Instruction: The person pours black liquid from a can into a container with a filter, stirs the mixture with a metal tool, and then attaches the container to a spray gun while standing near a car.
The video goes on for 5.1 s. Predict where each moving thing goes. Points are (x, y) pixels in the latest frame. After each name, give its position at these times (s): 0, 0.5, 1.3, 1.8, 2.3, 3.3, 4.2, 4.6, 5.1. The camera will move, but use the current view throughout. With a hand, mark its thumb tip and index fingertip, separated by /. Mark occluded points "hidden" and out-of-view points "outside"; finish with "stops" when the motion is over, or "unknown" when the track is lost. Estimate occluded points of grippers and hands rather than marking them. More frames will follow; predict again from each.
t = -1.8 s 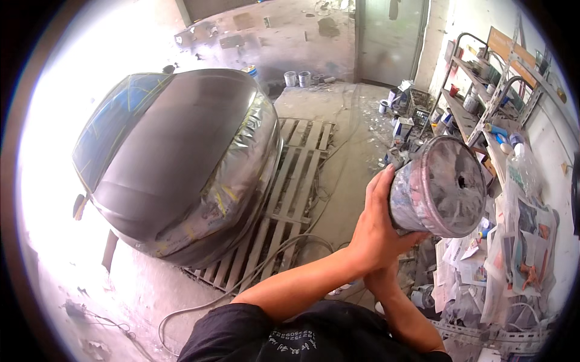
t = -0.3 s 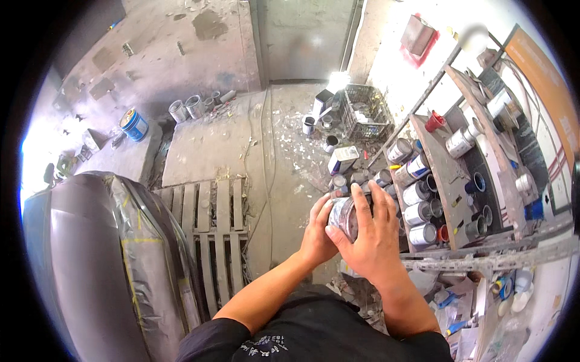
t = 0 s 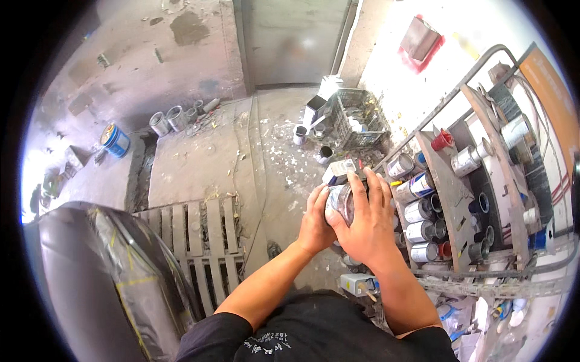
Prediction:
spray gun with paint cup: (337, 205) (319, 157) (317, 136) (298, 157) (290, 147) (280, 145) (267, 130) (259, 134) (261, 132)
round paint cup lid: (353, 203) (324, 124) (321, 116) (302, 138) (293, 130) (324, 133) (335, 158) (339, 167) (339, 167)
left hand: (345, 220)/(326, 190) (326, 174)/(311, 141) (316, 145)/(314, 129) (297, 164)/(297, 148) (293, 153)/(293, 137) (279, 152)/(280, 139) (272, 141)/(270, 132) (267, 143)/(265, 137) (268, 141)/(264, 133)
right hand: (333, 213)/(354, 175) (309, 143)/(323, 121) (312, 124)/(326, 115) (292, 145)/(299, 134) (284, 140)/(290, 125) (338, 136)/(335, 133) (335, 156)/(340, 154) (304, 141)/(306, 138) (306, 139)/(307, 139)

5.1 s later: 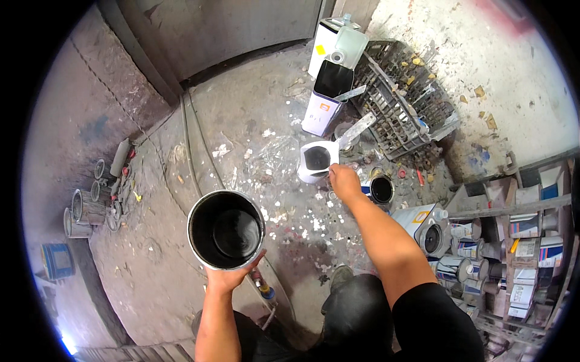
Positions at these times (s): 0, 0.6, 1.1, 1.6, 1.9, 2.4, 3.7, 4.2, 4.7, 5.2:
spray gun with paint cup: (227, 231) (245, 217) (262, 274) (257, 284) (234, 267) (243, 287) (238, 227) (234, 230) stops
white paper cone filter: (318, 158) (339, 124) (237, 221) (209, 242) (178, 264) (187, 259) (238, 202) (233, 208) stops
round can of black paint: (308, 175) (308, 175) (308, 175) (308, 175) (313, 163) (299, 160) (71, 312) (63, 306) (64, 300) (66, 290)
flat metal stirring stick: (355, 131) (355, 131) (355, 131) (355, 131) (349, 136) (340, 121) (119, 60) (85, 83) (75, 119) (67, 141)
left hand: (261, 255)/(236, 226) (273, 244)/(242, 208) (277, 241)/(253, 203) (239, 252)/(220, 230) (228, 269)/(216, 254) (230, 269)/(214, 254) (264, 245)/(216, 203) (262, 247)/(213, 203) stops
right hand: (331, 172)/(332, 170) (368, 161)/(370, 154) (304, 250)/(293, 235) (316, 183)/(335, 150) (308, 180)/(328, 144) (299, 176)/(321, 138) (246, 223)/(149, 148) (188, 229)/(127, 157) (180, 239)/(116, 172) (166, 242)/(102, 180)

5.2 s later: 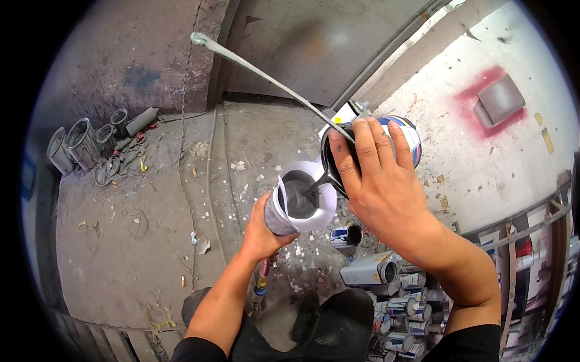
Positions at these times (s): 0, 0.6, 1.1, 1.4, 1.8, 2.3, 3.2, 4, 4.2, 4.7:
spray gun with paint cup: (278, 217) (277, 218) (276, 218) (273, 216) (266, 254) (260, 273) (268, 261) (264, 230) (265, 225) (273, 254)
white paper cone filter: (304, 195) (302, 195) (301, 195) (296, 195) (269, 198) (228, 219) (272, 207) (303, 197) stops
round can of black paint: (367, 156) (359, 157) (369, 159) (376, 162) (351, 185) (309, 200) (332, 194) stops
flat metal stirring stick: (272, 81) (384, 61) (420, 89) (422, 114) (392, 163) (344, 189) stops
right hand: (352, 175)/(340, 136) (352, 188)/(368, 114) (366, 191)/(398, 117) (377, 186)/(405, 125) (346, 197)/(374, 168) (303, 207)/(326, 189) (346, 225)/(348, 210) (324, 227)/(330, 221) stops

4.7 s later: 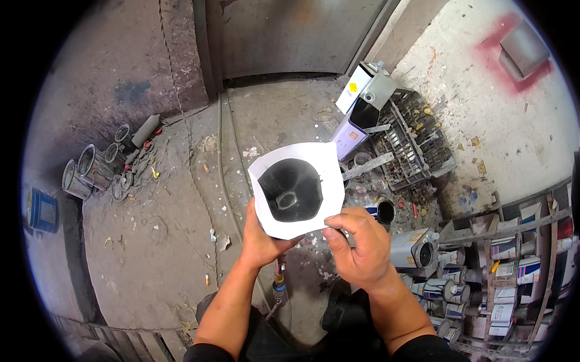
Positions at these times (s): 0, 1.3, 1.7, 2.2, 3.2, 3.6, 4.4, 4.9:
spray gun with paint cup: (280, 253) (279, 259) (267, 257) (237, 240) (259, 231) (267, 215) stops
white paper cone filter: (294, 190) (282, 198) (236, 206) (189, 243) (276, 194) (290, 187) stops
round can of black paint: (344, 176) (344, 176) (344, 176) (341, 175) (313, 123) (68, 231) (52, 269) (109, 257)
flat metal stirring stick: (368, 167) (368, 167) (368, 167) (370, 165) (401, 17) (163, 109) (135, 178) outside
left hand: (301, 236)/(289, 206) (293, 237)/(281, 213) (272, 240)/(259, 221) (245, 257)/(233, 233) (288, 231)/(250, 193) stops
right hand: (324, 230)/(330, 220) (322, 241)/(326, 215) (342, 201)/(361, 176) (323, 191)/(348, 169) (353, 177)/(360, 92) (321, 170)/(294, 127) (289, 182)/(259, 152) (325, 179)/(288, 68)

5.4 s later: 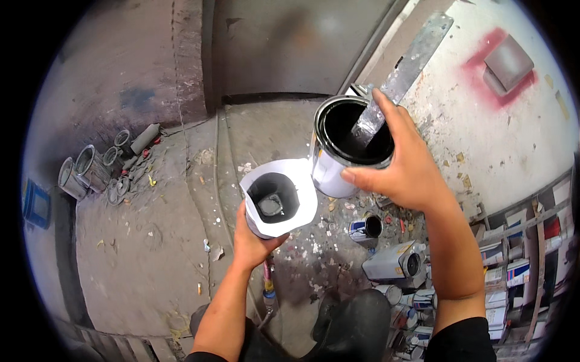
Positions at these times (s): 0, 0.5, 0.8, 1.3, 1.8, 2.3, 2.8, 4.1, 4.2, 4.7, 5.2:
spray gun with paint cup: (259, 228) (265, 265) (257, 278) (261, 265) (267, 265) (264, 264) (265, 263) (272, 263) (273, 262) (259, 218) (277, 260)
white paper cone filter: (276, 197) (250, 210) (217, 235) (230, 221) (263, 210) (264, 206) (266, 206) (289, 199) (294, 196) (303, 192) (311, 192)
round can of black paint: (351, 142) (338, 177) (323, 194) stops
flat metal stirring stick: (403, 77) (380, 155) (360, 179) (357, 183) stops
left hand: (285, 236)/(252, 198) (271, 246)/(262, 232) (250, 260)/(241, 246) (258, 250)/(249, 234) (275, 241)/(268, 221) (276, 244)/(261, 216) (277, 244)/(259, 214) (284, 243)/(268, 212) (289, 243)/(273, 210) (288, 243)/(262, 205) (292, 241)/(276, 213)
right hand: (349, 173)/(379, 96) (331, 187)/(358, 161) (315, 202)/(339, 183) (333, 217)/(347, 198) (344, 205)/(344, 203) (313, 232)/(319, 209) (302, 236)/(306, 212) (308, 233)/(313, 223) (314, 232)/(319, 221) (321, 229)/(328, 218) (325, 229)/(332, 220)

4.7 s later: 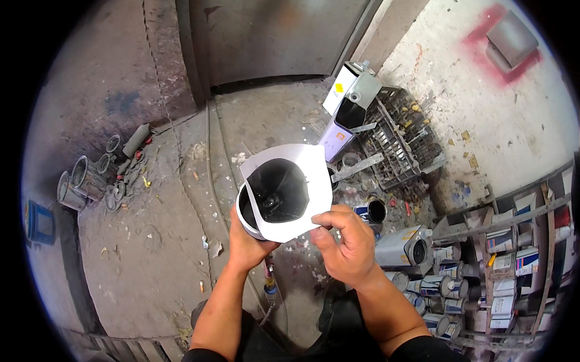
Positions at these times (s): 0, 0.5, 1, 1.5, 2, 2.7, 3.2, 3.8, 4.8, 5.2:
spray gun with paint cup: (251, 214) (272, 258) (287, 247) (302, 203) (281, 205) (185, 250) (142, 277) (107, 268) (85, 302) (115, 298)
white paper cone filter: (283, 192) (292, 191) (335, 190) (405, 177) (384, 208) (376, 209) stops
flat metal stirring stick: (357, 168) (357, 168) (357, 168) (357, 168) (357, 168) (353, 167) (364, 174) (354, 169) (86, 157) (86, 157)
left hand: (283, 239)/(253, 200) (286, 237)/(269, 208) (300, 233)/(289, 209) (316, 230)/(302, 194) (301, 233)/(286, 202) (237, 257)/(220, 234) (195, 283)/(180, 266) (135, 266)/(124, 255) (76, 301)/(80, 291) (103, 281)/(107, 273)
right hand: (310, 230)/(317, 218) (315, 229)/(322, 219) (346, 225)/(349, 218) (412, 202)/(410, 199) (379, 219)/(385, 214) (356, 166)/(354, 172) (376, 172)/(372, 179) (389, 173)/(382, 177) (122, 184)/(122, 192) (333, 289)/(339, 289)

